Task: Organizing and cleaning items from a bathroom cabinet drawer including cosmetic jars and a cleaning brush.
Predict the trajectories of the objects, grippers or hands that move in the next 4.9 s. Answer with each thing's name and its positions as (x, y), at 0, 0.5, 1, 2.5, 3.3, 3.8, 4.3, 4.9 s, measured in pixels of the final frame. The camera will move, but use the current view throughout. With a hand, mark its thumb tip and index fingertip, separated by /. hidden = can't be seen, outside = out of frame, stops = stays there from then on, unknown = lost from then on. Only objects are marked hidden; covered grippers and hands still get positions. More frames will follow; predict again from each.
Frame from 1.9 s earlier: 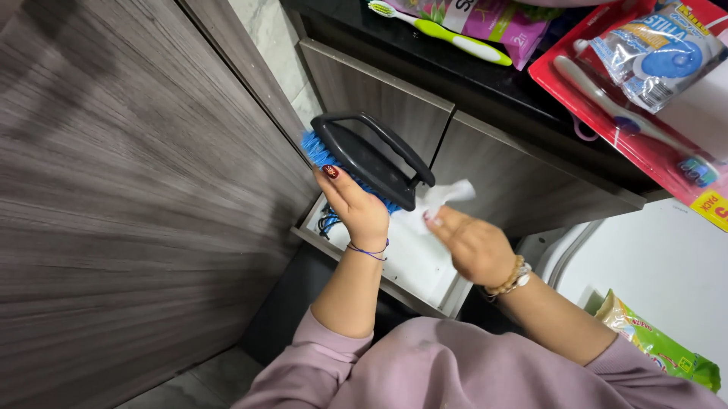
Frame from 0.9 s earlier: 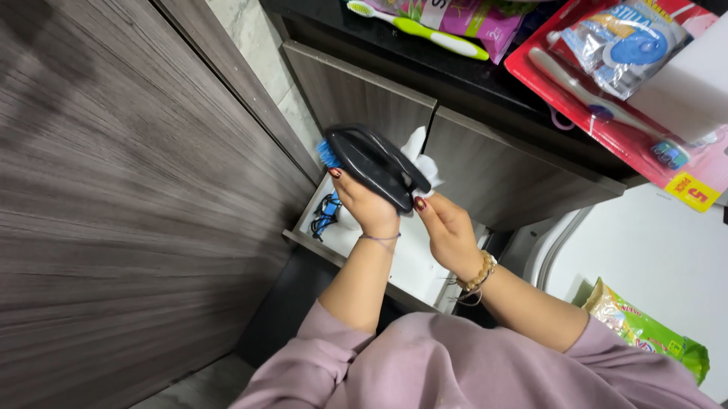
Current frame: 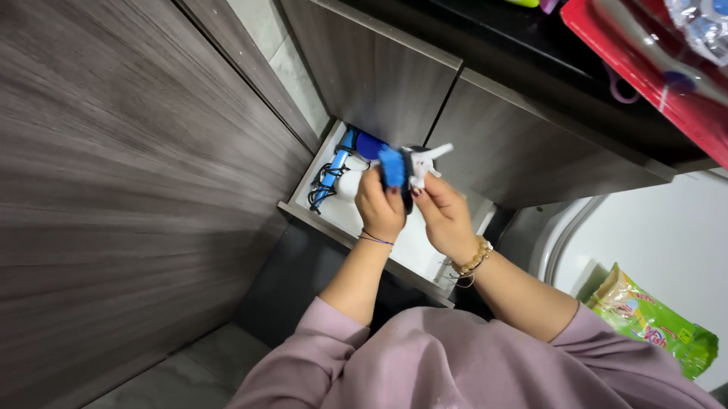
black scrub brush with blue bristles: (398, 174) (368, 187) (352, 214) (347, 205) stops
white wet wipe: (424, 164) (392, 196) (379, 238) hidden (385, 203) (454, 80) (447, 10) (453, 49)
left hand: (389, 179)/(378, 162) (365, 192)/(355, 182) (333, 216)/(338, 216) (360, 248)/(327, 209) (361, 234)/(334, 207) (400, 87)/(392, 63) outside outside
right hand: (422, 189)/(412, 179) (395, 217)/(392, 213) (376, 225)/(376, 226) (374, 221)/(386, 227) (389, 200)/(385, 198) (474, 77)/(464, 49) outside (480, 28)/(489, 14)

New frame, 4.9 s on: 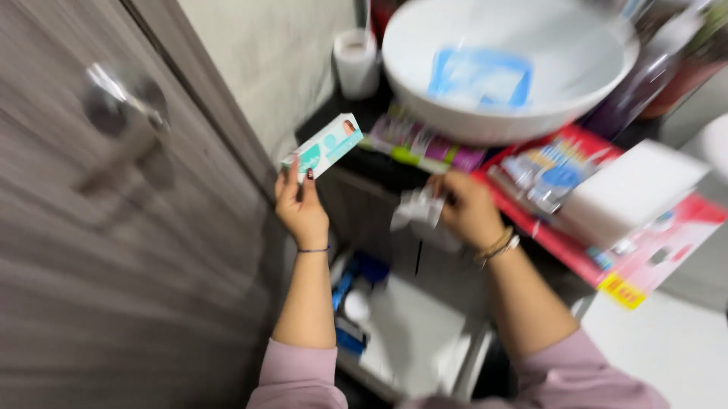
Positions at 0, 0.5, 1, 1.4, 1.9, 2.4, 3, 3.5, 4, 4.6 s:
white wet wipe: (419, 212) (386, 237) (384, 240) (393, 239) (390, 231) (398, 229) (444, 242) (485, 255) (485, 265) (445, 227)
teal and white toothpaste box: (324, 148) (344, 289) (399, 298) (405, 297) (401, 289) (415, 281) stops
green and white toothbrush: (407, 157) (407, 157) (407, 157) (407, 157) (407, 157) (407, 157) (407, 157) (478, 149) (427, 150) (405, 151)
left hand: (312, 173)/(301, 157) (330, 301)/(322, 287) (386, 295)/(382, 295) (401, 297)/(399, 291) (408, 301)/(403, 293) (378, 300)/(377, 285) (379, 268)/(380, 244) (458, 174)/(460, 159) (440, 178)/(432, 156) (422, 231)/(420, 207)
right hand: (437, 200)/(440, 193) (444, 243)/(436, 245) (447, 255)/(442, 254) (446, 259)/(447, 261) (440, 254)/(440, 256) (459, 239)/(462, 238) (473, 230)/(473, 231) (477, 238)/(471, 237) (477, 237)/(473, 237) (450, 203)/(443, 191)

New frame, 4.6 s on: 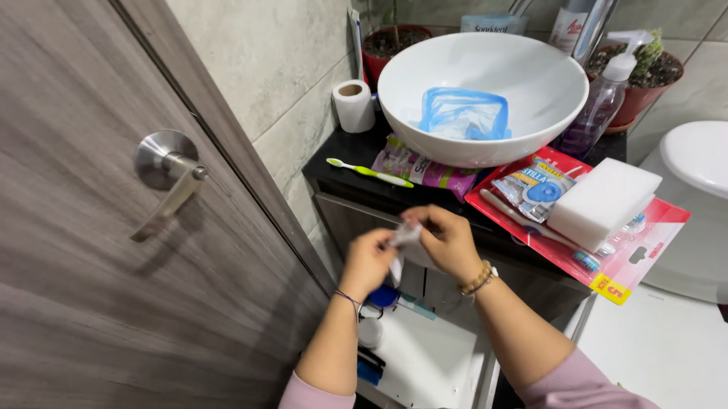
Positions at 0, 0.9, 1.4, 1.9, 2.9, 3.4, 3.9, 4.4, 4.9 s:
white wet wipe: (402, 241) (335, 161) (334, 170) (334, 170) hidden hidden hidden hidden hidden
pink Schick razor pack: (425, 168) (402, 167) (370, 172) (357, 309) (367, 334) (379, 348) (393, 385) (388, 354) (383, 352)
left hand: (399, 257)/(397, 236) (358, 173)/(359, 157) (383, 212)/(383, 193) (366, 335)/(364, 312) (376, 353)/(373, 330) (364, 345)/(364, 339) (356, 369)/(354, 353) (311, 406)/(315, 388) (320, 406)/(322, 390)
right hand: (419, 229)/(412, 219) (426, 186)/(423, 171) (402, 221)/(402, 199) (407, 342)/(408, 320) (413, 355)/(417, 359) (408, 367)/(417, 340) outside (384, 379)/(384, 374) (386, 373)/(391, 373)

